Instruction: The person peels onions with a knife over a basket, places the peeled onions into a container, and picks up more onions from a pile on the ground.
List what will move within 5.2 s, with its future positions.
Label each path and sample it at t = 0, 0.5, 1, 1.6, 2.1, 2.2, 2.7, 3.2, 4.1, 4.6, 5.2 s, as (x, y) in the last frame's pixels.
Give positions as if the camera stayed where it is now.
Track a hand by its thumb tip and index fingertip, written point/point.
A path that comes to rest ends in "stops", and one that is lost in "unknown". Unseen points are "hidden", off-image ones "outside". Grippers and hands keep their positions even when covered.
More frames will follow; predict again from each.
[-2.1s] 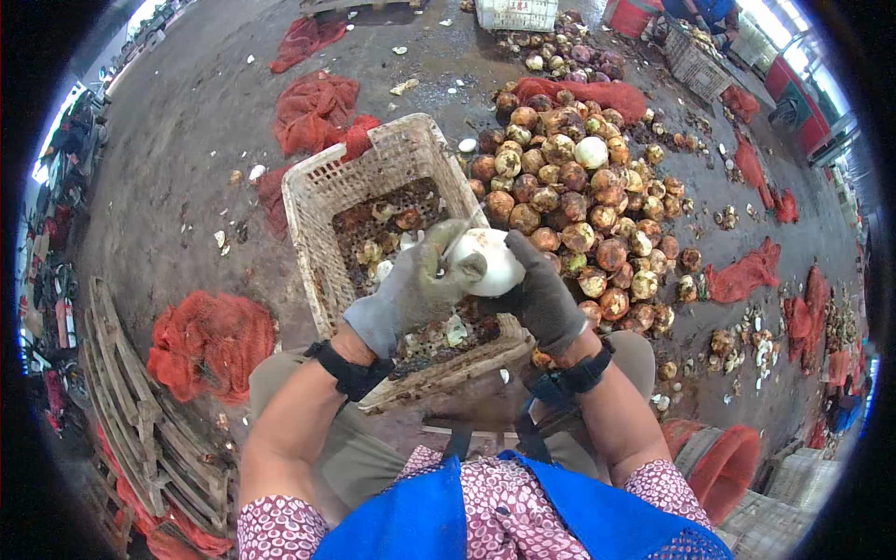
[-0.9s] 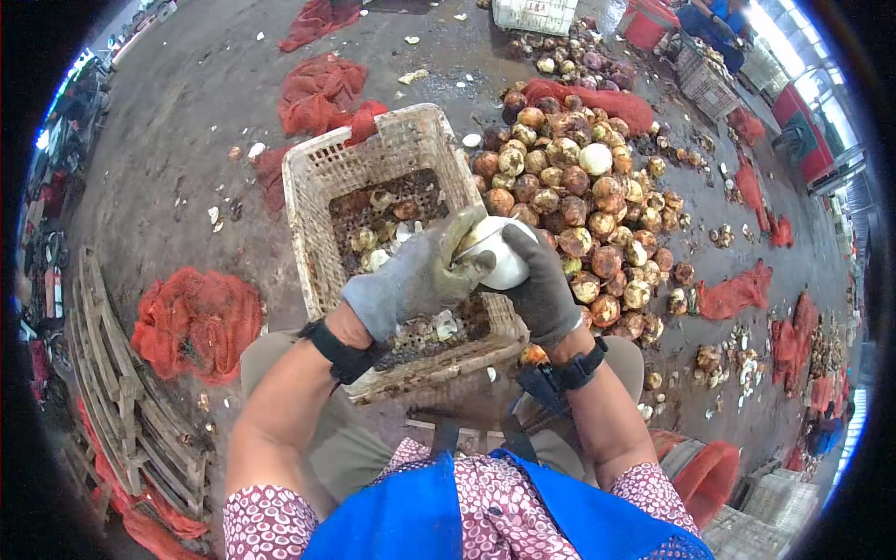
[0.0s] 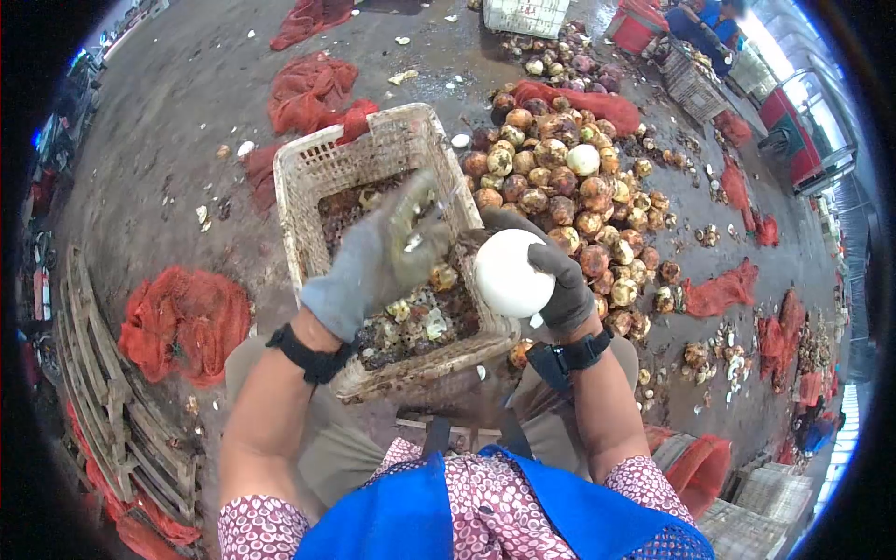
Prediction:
small peeling knife: (424, 214) (441, 249) (505, 245) (460, 248) (425, 227) (431, 229) (434, 246) (475, 242) (439, 257) (457, 250) (445, 270)
peeled white onion: (514, 273) (489, 299) (563, 236) (691, 311) (695, 490) hidden hidden hidden hidden hidden hidden
large dark red-skinned onion: hidden hidden hidden hidden (635, 354) (635, 354) (626, 328) (646, 308) (498, 220) (498, 219) (479, 249)
left hand: (422, 221)/(410, 174) (457, 258)/(475, 222) (518, 266)/(506, 188) (477, 251)/(484, 215) (441, 240)/(441, 222) (444, 242)/(444, 223) (448, 254)/(446, 227) (487, 253)/(490, 232) (435, 264)/(436, 241) (441, 268)/(443, 232) (423, 292)/(430, 253)
right hand: (537, 256)/(490, 216) (507, 269)/(458, 245) (505, 249)/(523, 207) (712, 330)/(691, 284) (698, 492)/(702, 476) (702, 477)/(704, 464) (592, 336)/(618, 325) (628, 313)/(629, 309) (527, 239)/(497, 194) (482, 266)/(517, 188) (487, 278)/(505, 207)

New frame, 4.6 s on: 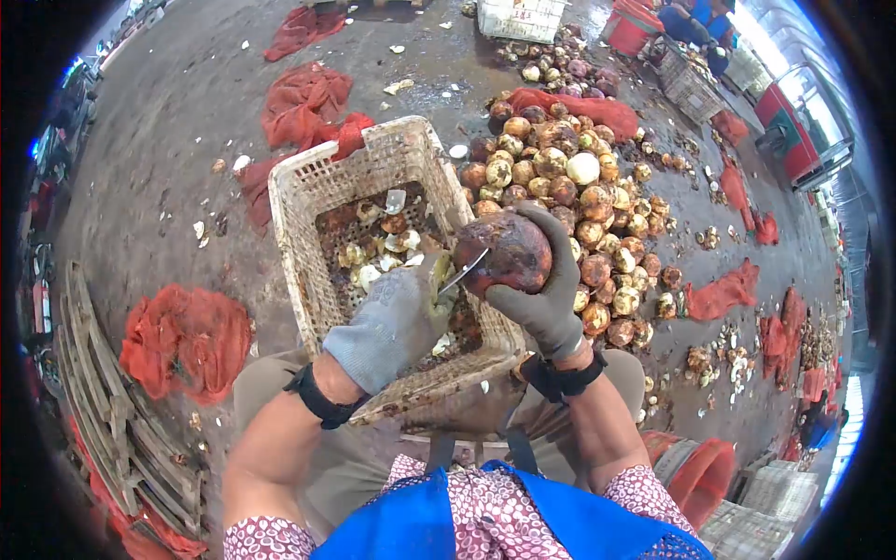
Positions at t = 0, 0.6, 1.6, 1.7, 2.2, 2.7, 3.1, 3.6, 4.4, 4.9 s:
small peeling knife: (459, 274) (447, 294) (456, 266) (447, 275) (450, 310) (389, 242) (337, 183) (471, 285) (461, 278) (474, 290)
large dark red-skinned onion: (503, 255) (484, 288) (493, 313) (486, 316) (530, 339) (507, 276) (537, 305) (528, 273) (509, 271) (471, 332)
left hand: (443, 294)/(444, 256) (425, 317)/(431, 277) (447, 310)/(460, 266) (456, 312)/(469, 273) (450, 339)/(466, 299) (474, 294)/(479, 261) (398, 195)/(400, 184) (450, 292)/(453, 276) (445, 307)/(436, 277) (440, 296)/(436, 289)
right hand: (485, 294)/(519, 210) (491, 307)/(507, 231) (511, 325)/(502, 250) (481, 334)/(505, 249) (545, 362)/(484, 284) (552, 237)/(490, 231) (566, 276)/(497, 251) (567, 255)/(514, 226) (510, 286)/(529, 213) (548, 285)/(504, 262)

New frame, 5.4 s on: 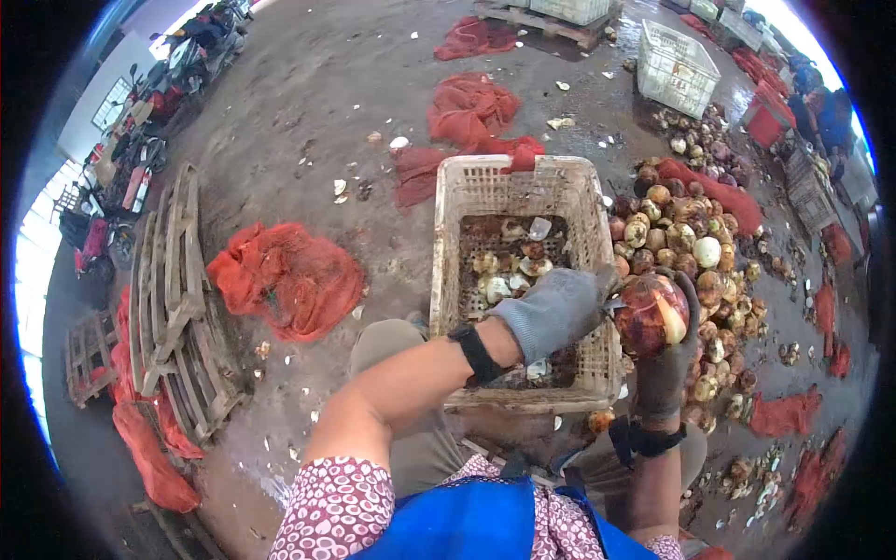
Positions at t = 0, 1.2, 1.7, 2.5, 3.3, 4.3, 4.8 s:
small peeling knife: (612, 304) (542, 242) (567, 237) (617, 294) (616, 322) (606, 319) (607, 313)
large dark red-skinned onion: (651, 314) (611, 323) (627, 297) (664, 302) (671, 316) (660, 311) (650, 314)
left hand: (594, 304)/(598, 283) (570, 297)/(574, 277) (592, 281)/(604, 261) (633, 328)/(636, 251) (624, 331)/(632, 311) (577, 312)/(596, 283) (578, 316)/(592, 285)
right hand: (674, 309)/(678, 274) (651, 315)/(622, 291) (653, 286)/(634, 269) (711, 286)/(669, 267) (661, 329)/(678, 281) (664, 314)/(668, 277) (651, 314)/(660, 282)

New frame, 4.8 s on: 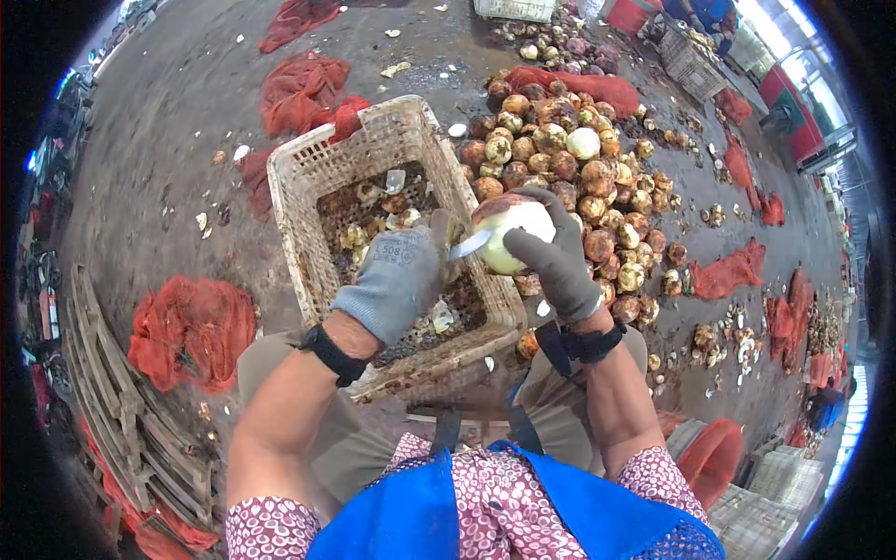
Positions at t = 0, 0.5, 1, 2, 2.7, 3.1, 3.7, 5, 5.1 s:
small peeling knife: (466, 246) (447, 246) (460, 253) (365, 183) (442, 213) (429, 197) hidden (456, 207) (449, 217)
large dark red-skinned onion: (511, 232) (508, 247) (490, 273) (519, 250) (491, 255) (497, 225) (525, 214) (504, 255) (487, 268)
left hand: (435, 262)/(438, 223) (457, 298)/(469, 281) (474, 279)/(478, 235) (403, 208)/(410, 215) (488, 219)/(484, 195) (486, 216)/(474, 181) (453, 233)/(455, 207) (473, 250)/(474, 256) (475, 242)/(478, 226)
right hand: (507, 234)/(514, 192) (506, 254)/(505, 210) (485, 294)/(477, 243) (537, 274)/(508, 195) (507, 219)/(487, 221) (521, 208)/(491, 195) (556, 206)/(517, 184) (491, 268)/(498, 228) (476, 292)/(481, 227)

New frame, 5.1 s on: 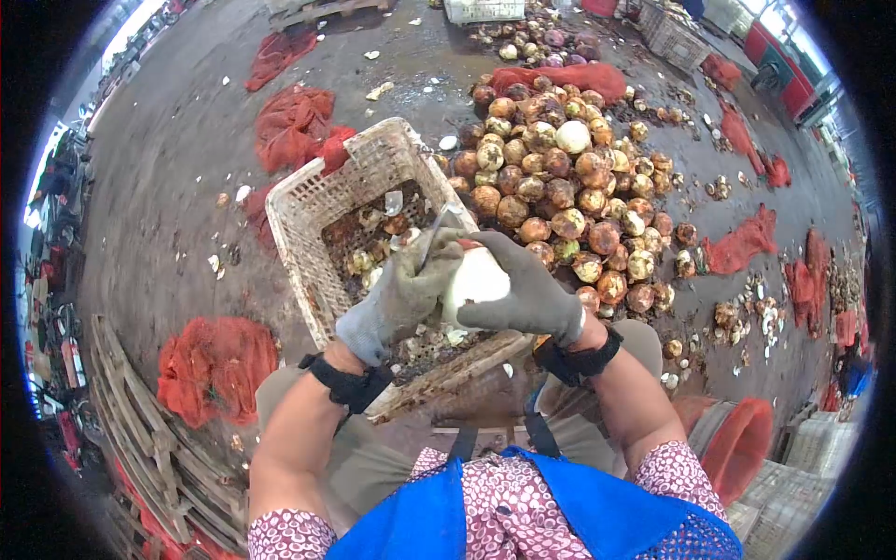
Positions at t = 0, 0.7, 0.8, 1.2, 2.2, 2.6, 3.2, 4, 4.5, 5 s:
small peeling knife: (431, 239) (312, 196) (294, 190) (429, 219) (469, 266) (431, 253) (388, 209) (382, 213) (406, 262) (399, 291)
large dark red-skinned onion: (475, 284) (480, 262) (488, 274) (491, 238) (492, 234) (475, 249) (520, 223) (510, 293) (640, 286) (753, 448)
left hand: (459, 261)/(463, 243) (385, 225)/(402, 215) (331, 195)/(359, 190) (432, 239)/(427, 212) (439, 253)/(436, 204) (425, 258)/(417, 207) (440, 222)/(429, 192) (433, 222)/(423, 178) (407, 270)/(399, 251) (400, 303)/(387, 282)
right hand: (463, 311)/(464, 244) (501, 279)/(466, 223) (520, 291)/(471, 229) (510, 236)/(475, 207) (514, 231)/(474, 204) (496, 242)/(462, 216) (572, 197)/(494, 191) (522, 235)/(478, 220) (681, 251)/(629, 229) (769, 438)/(761, 438)

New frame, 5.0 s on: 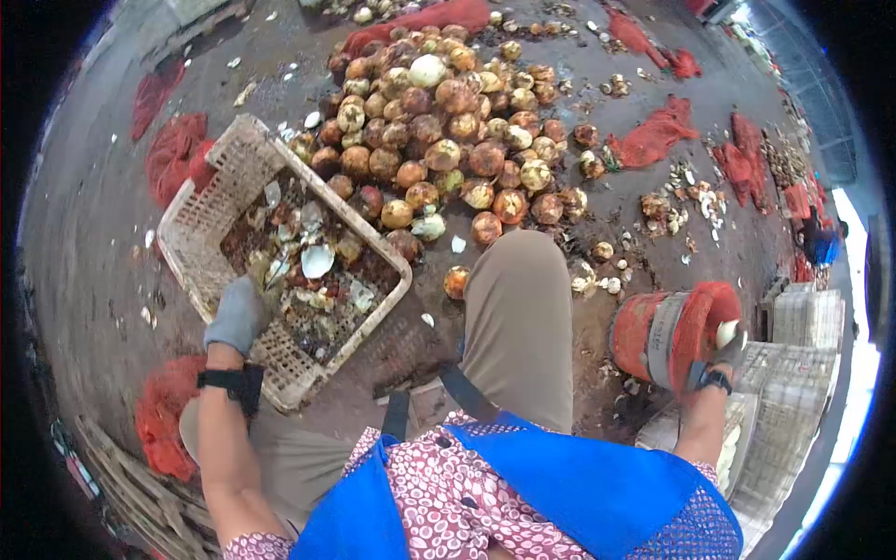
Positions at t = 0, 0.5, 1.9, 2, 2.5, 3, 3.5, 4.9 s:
small peeling knife: (276, 274) (309, 269) (193, 227) (235, 237) (263, 237) (283, 230) (277, 240) (252, 251)
orange-skinned onion: (456, 283) (456, 283) (250, 198) (287, 200) (290, 189) (289, 214) (285, 218) (303, 199)
left hand: (277, 285)/(264, 270) (305, 277)/(304, 246) (196, 229)/(239, 207) (238, 236)/(257, 226) (256, 255)/(247, 211) (281, 260)/(270, 221) (277, 255)/(254, 213) (240, 257)/(237, 230)
right hand: (741, 320)/(732, 323) (680, 276)/(690, 270) (226, 260)/(232, 164) (250, 245)/(259, 176) (252, 245)/(256, 149) (254, 266)/(246, 174) (252, 262)/(254, 177) (260, 241)/(261, 170)

